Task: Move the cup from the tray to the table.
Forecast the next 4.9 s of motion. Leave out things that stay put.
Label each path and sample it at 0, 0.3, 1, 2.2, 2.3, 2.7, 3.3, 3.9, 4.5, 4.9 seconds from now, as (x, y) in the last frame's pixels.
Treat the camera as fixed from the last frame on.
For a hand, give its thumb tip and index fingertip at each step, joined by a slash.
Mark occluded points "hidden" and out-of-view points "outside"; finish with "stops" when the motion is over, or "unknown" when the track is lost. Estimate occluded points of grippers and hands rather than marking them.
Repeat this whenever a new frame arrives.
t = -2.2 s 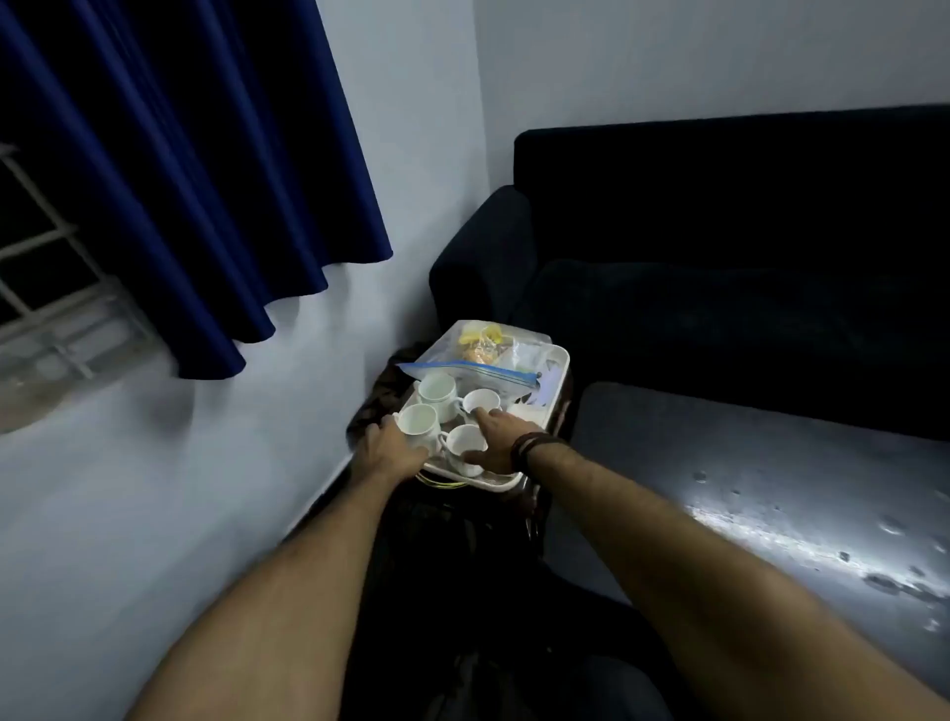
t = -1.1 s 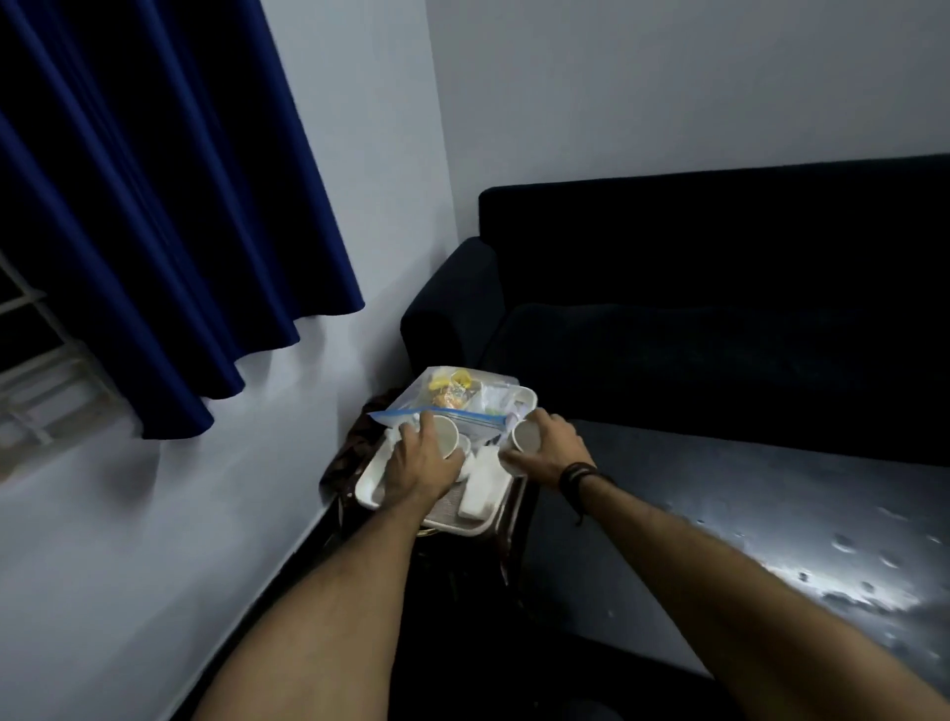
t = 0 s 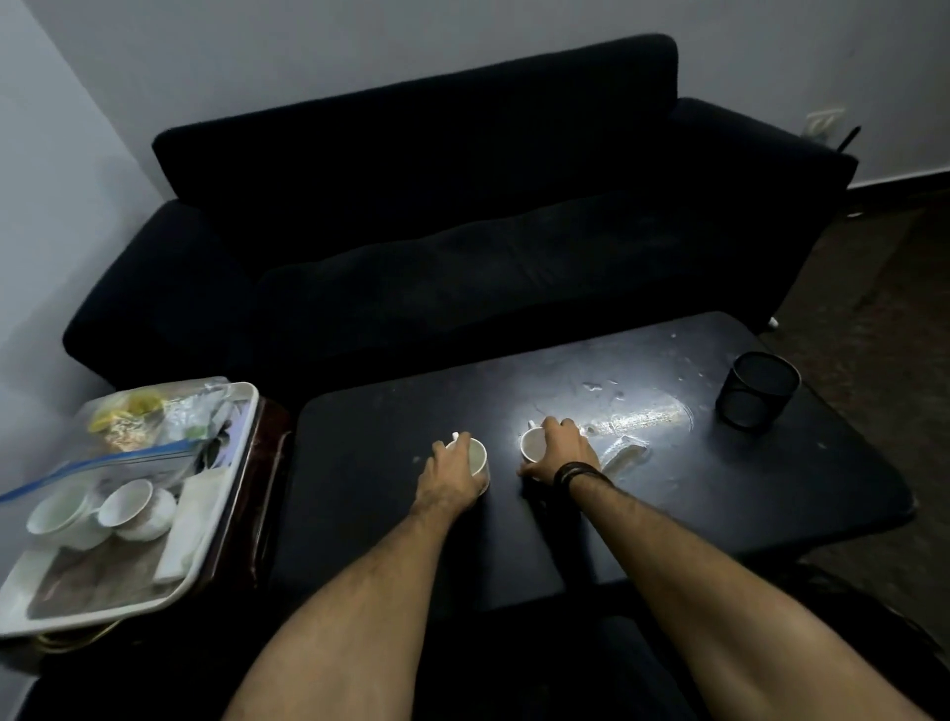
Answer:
straight white mug: (68, 517) (68, 517) (68, 517) (74, 498) (79, 503) (38, 534) (269, 401) (449, 381) (470, 408) (471, 408)
rounded white cup: (138, 510) (138, 510) (138, 510) (129, 508) (129, 508) (120, 494) (367, 362) (518, 362) (519, 388) (519, 388)
left hand: (483, 473)/(468, 439) (482, 469)/(468, 428) (374, 480)/(326, 422) (113, 498)/(51, 491) (115, 497)/(52, 496) (53, 548)/(2, 519) (275, 427)/(251, 378) (458, 390)/(445, 365) (469, 423)/(471, 385) (466, 420)/(471, 379)
right hand: (515, 469)/(543, 432) (516, 461)/(544, 428) (410, 418)/(451, 385) (122, 527)/(137, 480) (123, 525)/(139, 480) (95, 523)/(126, 473) (341, 369)/(385, 344) (499, 376)/(533, 355) (503, 401)/(536, 375) (502, 401)/(535, 376)

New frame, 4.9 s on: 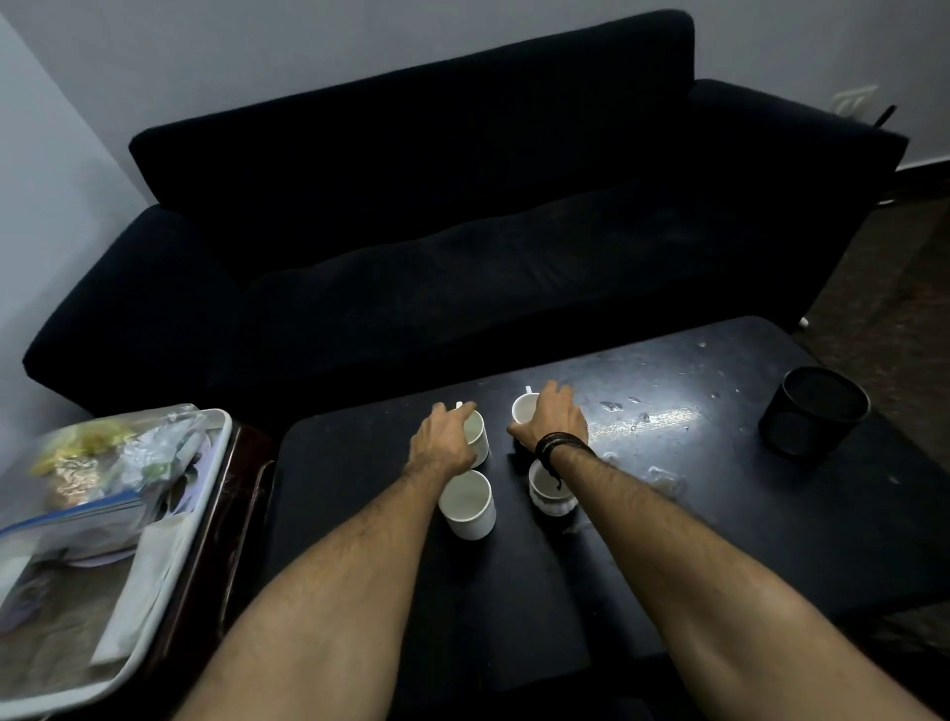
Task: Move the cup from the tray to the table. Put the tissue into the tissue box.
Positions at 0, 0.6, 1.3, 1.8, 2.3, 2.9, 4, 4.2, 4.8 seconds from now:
folded white tissues: (140, 590) (140, 590) (140, 590) (129, 592) (132, 577) (175, 497) (909, 350) (939, 368) (908, 375)
left hand: (466, 452)/(471, 402) (389, 415)/(354, 373) (88, 646)/(74, 615) (80, 662)/(95, 633) (120, 627)/(121, 625) (154, 564)/(155, 591) (712, 466)/(678, 438) (750, 475)/(711, 442) (717, 472)/(688, 444)
right hand: (508, 427)/(546, 397) (541, 344)/(567, 349) (147, 569)/(197, 524) (134, 620)/(172, 545) (124, 606)/(182, 550) (177, 526)/(205, 505) outside/(936, 341) outside outside/(919, 330)

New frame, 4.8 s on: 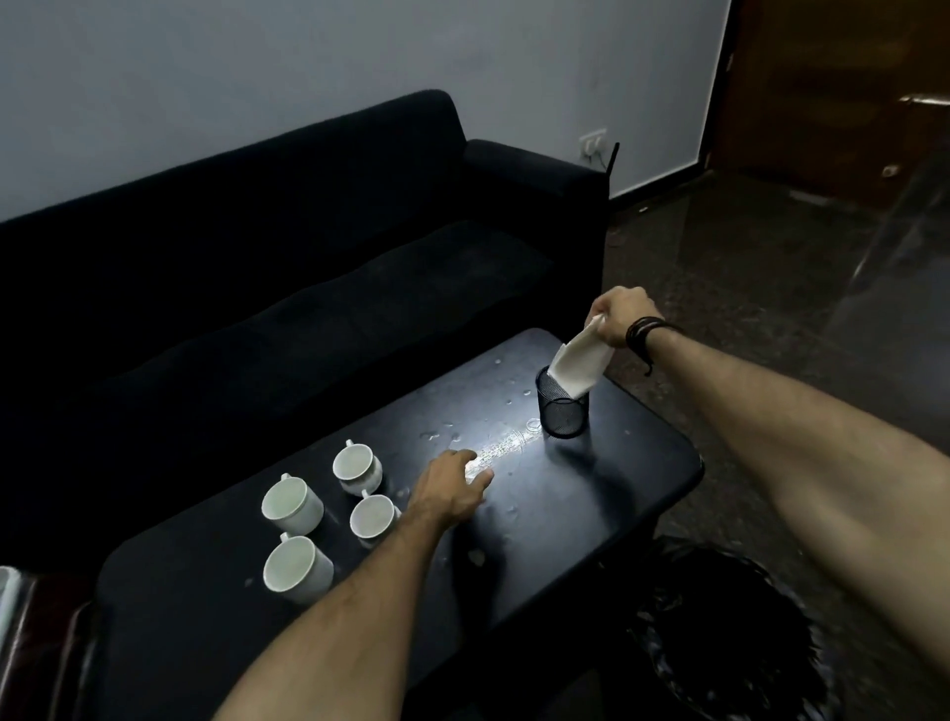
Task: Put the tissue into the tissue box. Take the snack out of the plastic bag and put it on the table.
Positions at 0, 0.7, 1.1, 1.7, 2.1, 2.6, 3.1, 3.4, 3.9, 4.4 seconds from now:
folded white tissues: (580, 361) (557, 374) (553, 375) (555, 384) stops
clear zip plastic bag: outside outside outside outside outside outside outside outside (144, 506) (196, 599)
left hand: (488, 469)/(473, 453) (496, 471)/(479, 454) (482, 474)/(466, 455) (336, 515)/(317, 500) (53, 674)/(24, 652) outside outside outside outside outside
right hand: (604, 323)/(586, 326) (573, 364)/(567, 343) (546, 362)/(555, 308) (359, 443)/(353, 391) (90, 615)/(80, 548) outside outside outside outside outside

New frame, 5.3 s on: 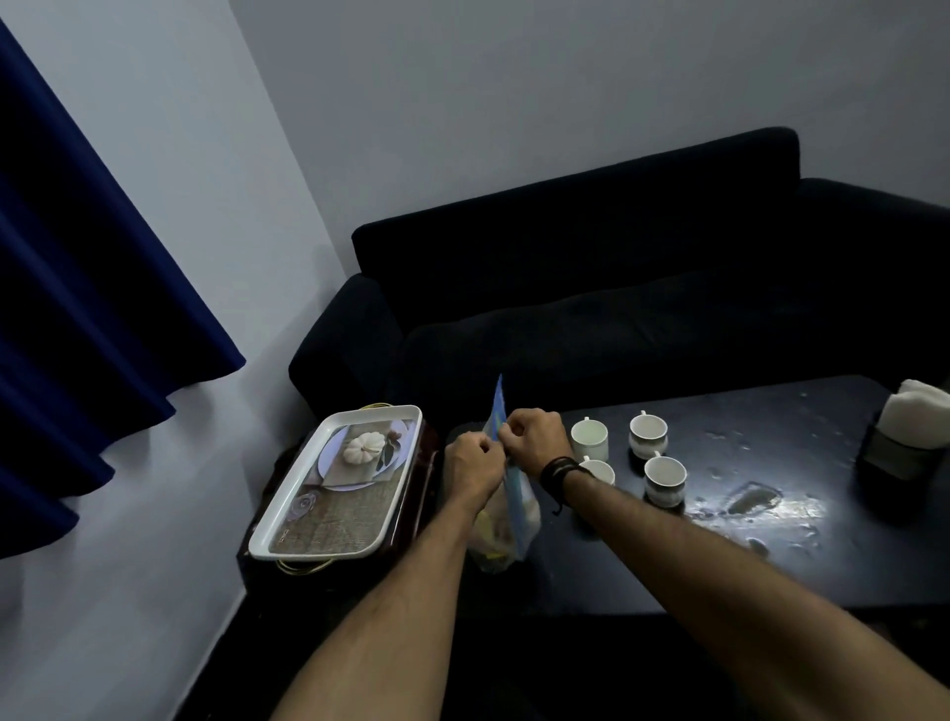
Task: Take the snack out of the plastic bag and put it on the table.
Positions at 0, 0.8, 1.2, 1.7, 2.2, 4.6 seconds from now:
clear zip plastic bag: (505, 498) (507, 515) (493, 498) (498, 489) (505, 495) (500, 519)
yellow snack packet: hidden hidden (476, 533) (477, 539) (479, 546) (502, 488)
left hand: (491, 443)/(495, 464) (485, 448)/(482, 472) (423, 447)/(421, 456) (466, 477)/(444, 462) (451, 467)/(440, 454) (433, 506)/(433, 503)
right hand: (506, 430)/(512, 446) (500, 452)/(509, 461) (554, 448)/(557, 452) (529, 474)/(532, 437) (555, 455)/(540, 427) (517, 504)/(523, 495)

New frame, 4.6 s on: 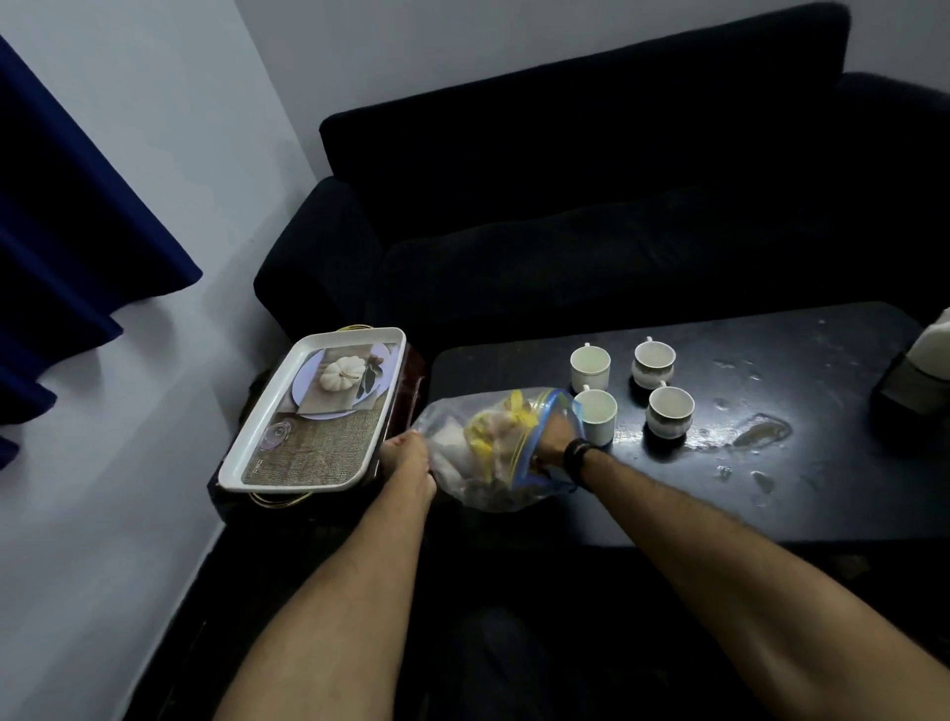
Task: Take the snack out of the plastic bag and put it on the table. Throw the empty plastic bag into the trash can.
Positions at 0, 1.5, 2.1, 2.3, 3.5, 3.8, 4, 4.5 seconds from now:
clear zip plastic bag: (490, 449) (467, 455) (443, 413) (450, 420) (467, 375) (534, 356) (578, 360) (842, 359)
yellow snack packet: (500, 424) (518, 386) (547, 388) stops
orange and brown snack packet: (497, 450) hidden (556, 439) stops
green and white snack packet: (450, 450) (442, 445) (424, 386) (446, 395) (501, 448) stops
left hand: (420, 438)/(420, 435) (409, 448)/(407, 445) (375, 387)/(364, 382) (397, 395)/(403, 397) (400, 379)/(420, 382) (524, 361)/(537, 376) (594, 349)/(576, 339) (798, 376)/(805, 360)
right hand: (512, 437)/(517, 427) (515, 397)/(531, 376) (474, 404)/(469, 416) (459, 411)/(465, 397) (500, 358)/(554, 324) (543, 333)/(554, 325) (577, 349)/(590, 318) (802, 402)/(833, 302)

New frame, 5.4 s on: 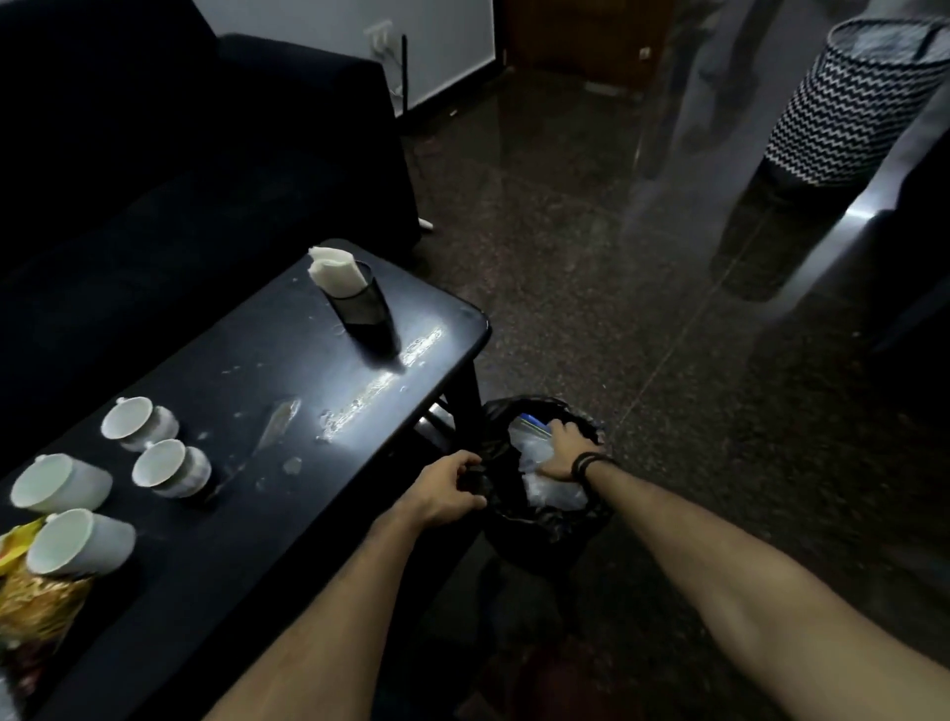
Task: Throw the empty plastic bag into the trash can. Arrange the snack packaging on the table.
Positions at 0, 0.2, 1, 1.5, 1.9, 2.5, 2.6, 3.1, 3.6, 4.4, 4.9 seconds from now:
clear zip plastic bag: (543, 464) (538, 472) (544, 468) (538, 464) (527, 499) hidden hidden hidden hidden hidden hidden
orange and brown snack packet: (36, 607) (36, 607) (36, 607) (36, 607) (36, 607) (36, 607) (36, 607) (36, 607) (25, 600) (0, 621) outside
left hand: (483, 499)/(479, 458) (488, 508)/(482, 466) (470, 502)/(455, 457) (467, 503)/(453, 461) (441, 479)/(425, 436) (166, 555)/(132, 524) (87, 593)/(42, 567) outside outside outside outside
right hand: (533, 466)/(553, 428) (525, 470)/(551, 425) (531, 505)/(537, 483) (528, 500)/(542, 496) (489, 435)/(499, 427) (223, 475)/(225, 427) (136, 514)/(142, 464) (4, 662)/outside outside outside outside

